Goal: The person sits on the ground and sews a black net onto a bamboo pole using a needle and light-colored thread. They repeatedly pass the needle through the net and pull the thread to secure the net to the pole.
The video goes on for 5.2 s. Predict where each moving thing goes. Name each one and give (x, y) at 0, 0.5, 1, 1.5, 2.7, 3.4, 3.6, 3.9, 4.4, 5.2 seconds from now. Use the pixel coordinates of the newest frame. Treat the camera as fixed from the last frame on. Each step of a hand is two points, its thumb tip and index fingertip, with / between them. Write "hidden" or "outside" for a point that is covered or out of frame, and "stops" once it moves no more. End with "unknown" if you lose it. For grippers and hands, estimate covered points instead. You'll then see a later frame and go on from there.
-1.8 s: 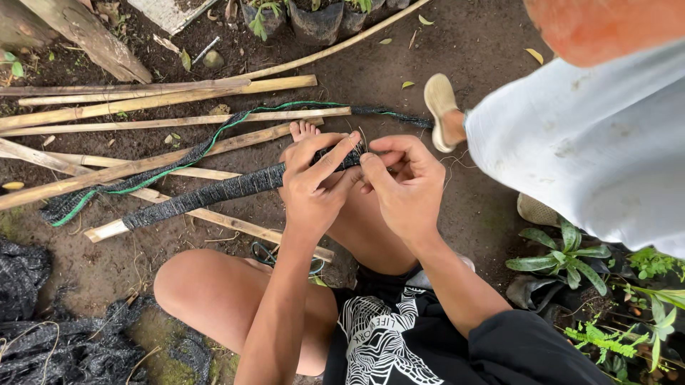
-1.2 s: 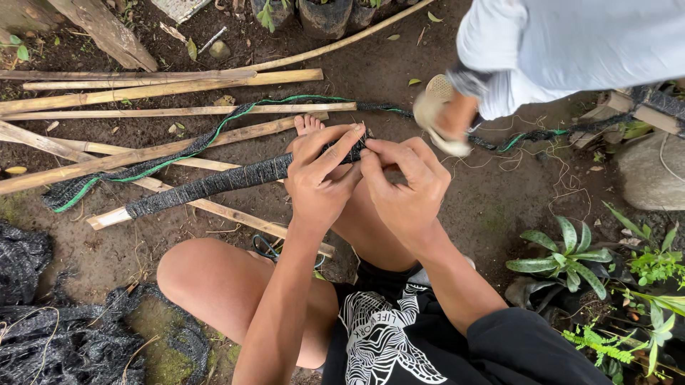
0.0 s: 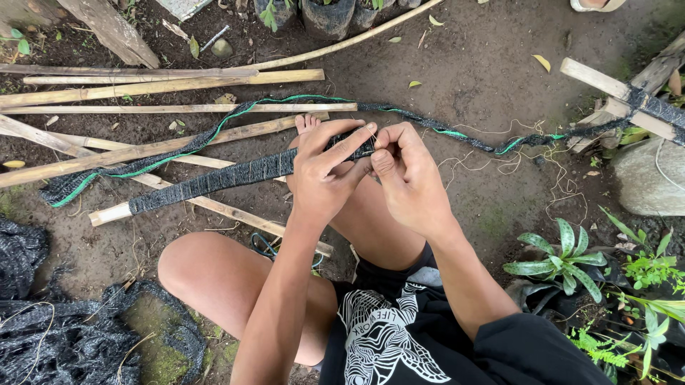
left hand: (374, 162)/(372, 127) (373, 159)/(370, 127) (375, 158)/(371, 125) (374, 159)/(372, 125) (351, 126)/(350, 130) (340, 127)/(334, 124) (337, 124)/(332, 119) (342, 123)/(337, 120) (348, 132)/(340, 129) (369, 138)/(342, 150)
right hand: (375, 152)/(378, 149) (372, 147)/(380, 146) (379, 146)/(393, 133) (374, 142)/(375, 141) (373, 171)/(387, 166) (385, 181)/(399, 172) (380, 134)/(386, 110) (348, 120)/(349, 117) (348, 94)/(350, 100) (358, 101)/(359, 107)

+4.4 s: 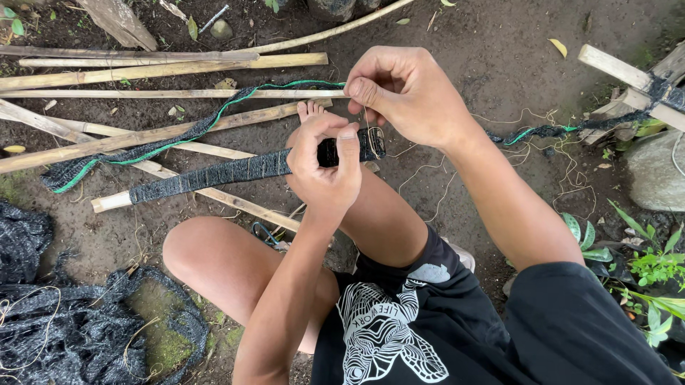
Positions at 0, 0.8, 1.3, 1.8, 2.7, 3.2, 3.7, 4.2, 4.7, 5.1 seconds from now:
bamboo pole wrapped in black net: (239, 171) (239, 174) (241, 175) (242, 173) (227, 177) (215, 187) (204, 196) (217, 208) (213, 211) (211, 212)
needle with light-colored thread: (367, 123) (375, 120) (376, 116) (372, 129) (378, 130) (381, 121) (376, 144) (375, 136) (377, 129) (378, 136)
left hand: (350, 125)/(341, 122) (371, 131)/(342, 143) (367, 134)/(339, 147) (346, 137)/(339, 136) (383, 161)/(371, 129) (380, 162)/(365, 132) (379, 155)/(364, 126) (374, 141)/(356, 112) (373, 138)/(355, 102) (374, 142)/(356, 105)
right hand: (350, 84)/(352, 91) (361, 91)/(362, 97) (384, 80)/(381, 92) (370, 59)/(373, 77) (341, 86)/(350, 89) (400, 105)/(435, 98) (379, 145)/(414, 138) (383, 147)/(435, 157) (385, 132)/(396, 123) (381, 139)/(398, 150)

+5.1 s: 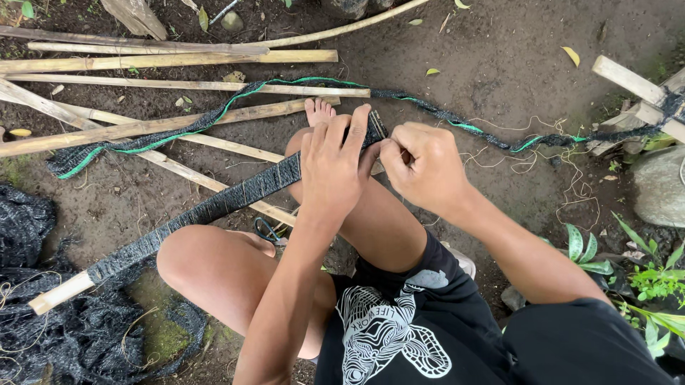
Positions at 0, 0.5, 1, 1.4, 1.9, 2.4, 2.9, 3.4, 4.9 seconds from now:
bamboo pole wrapped in black net: (214, 207) (225, 202) (234, 200) (227, 203) (217, 208) (230, 201) (225, 204) (238, 192) (236, 197)
needle with light-colored thread: (385, 140) (385, 153) (381, 145) (372, 141) (368, 136) (363, 118) (364, 116) (364, 113) (369, 137)
left hand: (381, 145)/(365, 107) (382, 150)/(364, 112) (386, 160)/(367, 128) (386, 165)/(367, 132) (386, 167)/(365, 137) (386, 164)/(367, 134) (391, 166)/(371, 135) (386, 160)/(376, 112) (377, 154)/(366, 107)
right hand: (388, 142)/(404, 155) (393, 153)/(403, 169) (386, 143)/(402, 155) (369, 130)/(378, 146) (357, 120)/(386, 125) (350, 100)/(374, 99) (354, 99)/(378, 88) (361, 102)/(372, 99) (377, 157)/(373, 152)

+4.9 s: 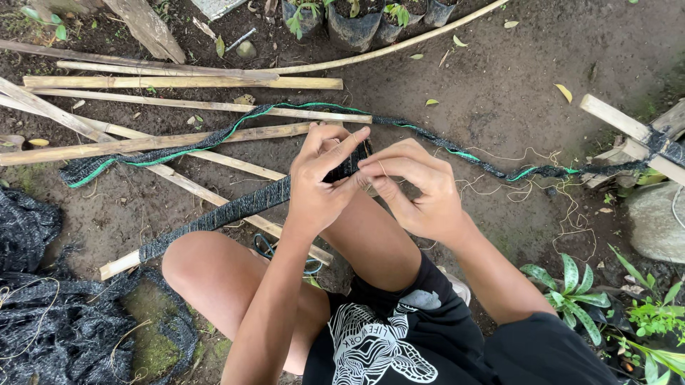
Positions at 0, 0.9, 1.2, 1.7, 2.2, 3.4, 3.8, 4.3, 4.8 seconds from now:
needle with light-colored thread: (367, 158) (377, 160) (375, 127) (383, 162) (377, 152) (370, 143) (366, 150) (365, 152) (368, 168)
left hand: (374, 175)/(365, 130) (361, 171)/(366, 121) (360, 173)/(368, 126) (359, 167)/(366, 117) (356, 164)/(368, 130) (359, 142)/(359, 131) (352, 141)/(350, 137) (345, 145)/(343, 142) (361, 179)/(361, 180)
right hand: (374, 177)/(370, 172) (385, 163)/(388, 158) (380, 142)/(387, 132) (391, 159)/(397, 156) (384, 157)/(387, 156) (376, 150)/(379, 154) (373, 158)/(381, 152) (386, 161)/(391, 155) (381, 178)/(377, 179)

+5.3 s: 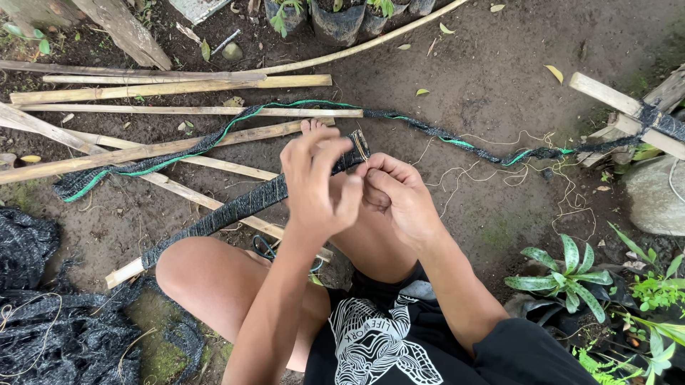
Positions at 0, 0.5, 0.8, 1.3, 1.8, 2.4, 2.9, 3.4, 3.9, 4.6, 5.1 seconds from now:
bamboo pole wrapped in black net: (240, 209) (243, 206) (235, 208) (222, 202) (218, 210) (237, 209) (240, 201) (247, 193) (251, 193) (249, 197) (242, 195)
needle with light-colored thread: (363, 155) (361, 156) (349, 154) (348, 153) (345, 154) (347, 156) (353, 140) (349, 104) (362, 113) (367, 120) (369, 116)
left hand: (351, 176)/(344, 146) (345, 171)/(345, 125) (339, 161)/(337, 145) (334, 157)/(327, 161) (329, 153)/(317, 163) (326, 140)/(332, 156) (344, 153)/(327, 118) (347, 128)/(333, 115) (368, 121)/(339, 113) (366, 134)/(340, 107) (345, 125)/(334, 127)
right hand: (369, 171)/(362, 175) (374, 174)/(367, 184) (367, 171)/(359, 177) (366, 165)/(357, 172) (364, 166)/(355, 171) (369, 177)/(363, 180) (372, 165)/(374, 158) (353, 120)/(354, 138) (370, 132)/(371, 150) (395, 131)/(400, 103) (378, 106)/(383, 100)

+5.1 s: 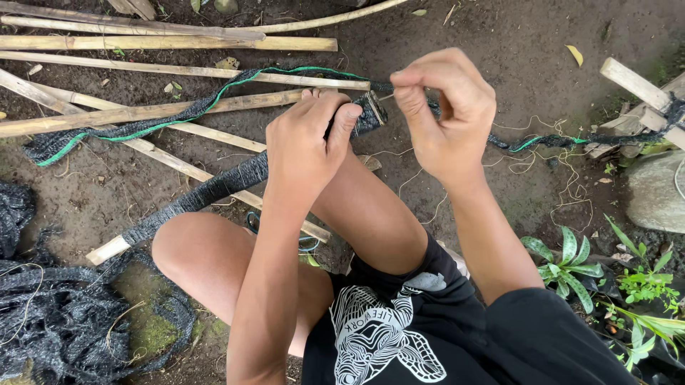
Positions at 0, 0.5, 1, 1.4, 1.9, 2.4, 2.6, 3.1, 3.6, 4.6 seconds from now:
bamboo pole wrapped in black net: (240, 178) (242, 182) (244, 188) (245, 189) (245, 189) (243, 189) (244, 188) (243, 188) stops
needle with light-colored thread: (387, 96) (399, 114) (411, 120) (402, 113) (400, 138) (401, 140) (399, 140) (399, 141) (409, 136) (404, 143)
left hand: (359, 105)/(345, 106) (363, 108)/(355, 110) (381, 139)/(361, 116) (387, 145)/(366, 119) (390, 144)/(367, 118) (392, 141)/(365, 118) (392, 142)/(366, 118) (390, 142)/(365, 116) (393, 144)/(375, 104) (386, 150)/(382, 109)
right hand: (398, 85)/(405, 80) (413, 110)/(422, 111) (439, 109)/(436, 110) (408, 109)/(411, 108) (411, 127)/(416, 127) (411, 131)/(421, 130) (416, 133)/(425, 132) (414, 133)/(420, 133) (419, 128)/(417, 124) (409, 137)/(411, 135)

